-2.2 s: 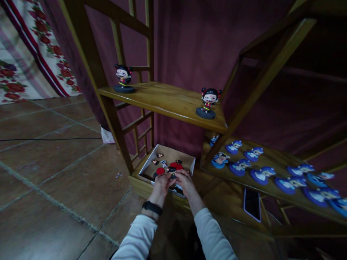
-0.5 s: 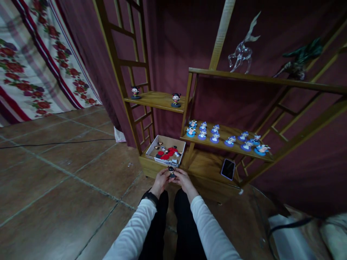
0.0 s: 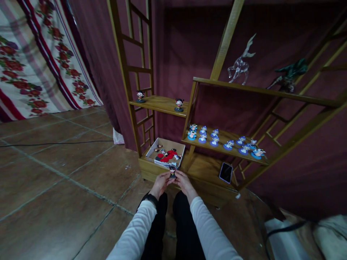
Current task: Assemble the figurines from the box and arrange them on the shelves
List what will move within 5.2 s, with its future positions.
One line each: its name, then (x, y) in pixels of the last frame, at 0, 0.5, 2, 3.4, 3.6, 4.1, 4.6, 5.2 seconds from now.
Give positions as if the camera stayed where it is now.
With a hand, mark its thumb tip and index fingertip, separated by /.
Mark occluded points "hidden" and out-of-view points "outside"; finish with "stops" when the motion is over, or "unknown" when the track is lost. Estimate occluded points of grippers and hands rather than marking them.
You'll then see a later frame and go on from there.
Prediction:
black-haired doll figurine with dark base: (172, 172) (173, 173) (170, 174) (150, 120) (152, 129) (159, 140) (170, 168) (172, 169)
left hand: (172, 174)/(173, 172) (173, 173)/(171, 173) (174, 177)/(172, 174) (155, 126)/(152, 122) (158, 135)/(154, 132) (165, 145)/(160, 141) (175, 172)/(170, 169) (173, 172)/(171, 170)

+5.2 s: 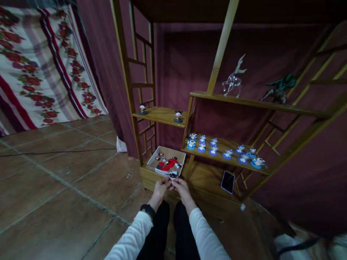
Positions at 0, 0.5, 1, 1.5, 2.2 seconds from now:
black-haired doll figurine with dark base: (172, 178) (170, 178) (168, 179) (165, 172) (153, 151)
left hand: (173, 182)/(171, 180) (171, 180)/(168, 178) (171, 186)/(169, 180) (165, 179)/(165, 171) (152, 156)/(150, 153)
right hand: (172, 181)/(172, 182) (172, 181)/(171, 179) (173, 186)/(171, 179) (166, 179)/(165, 172) (152, 160)/(152, 153)

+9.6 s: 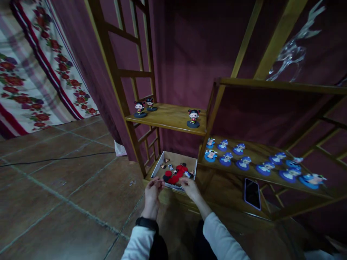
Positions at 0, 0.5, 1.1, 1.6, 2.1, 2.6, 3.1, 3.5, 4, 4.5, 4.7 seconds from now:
black-haired doll figurine: (175, 171) (175, 171) (175, 172) (184, 178) (184, 176) (185, 178) (202, 209) (200, 212) (195, 214) stops
dark round figurine base: (166, 178) (166, 178) (166, 178) (167, 178) (168, 177) (168, 177) (175, 215) (184, 219) (187, 219) stops
left hand: (161, 181)/(159, 179) (154, 171)/(151, 168) (154, 166)/(154, 163) (167, 177)/(167, 175) unknown
right hand: (182, 184)/(179, 181) (178, 169)/(177, 170) (175, 173)/(176, 169) (183, 177)/(184, 176) (182, 177)/(183, 174) (183, 179)/(185, 176) (199, 215)/(198, 206) (197, 220)/(197, 208) (193, 222)/(191, 210) stops

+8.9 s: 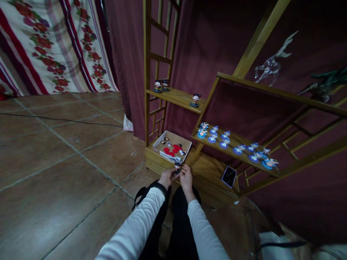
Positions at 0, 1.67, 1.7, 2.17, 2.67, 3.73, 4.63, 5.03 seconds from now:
right hand: (182, 172)/(183, 165) (182, 169)/(181, 168) (182, 169)/(181, 168) (177, 168)/(177, 171) (178, 169)/(177, 170) unknown

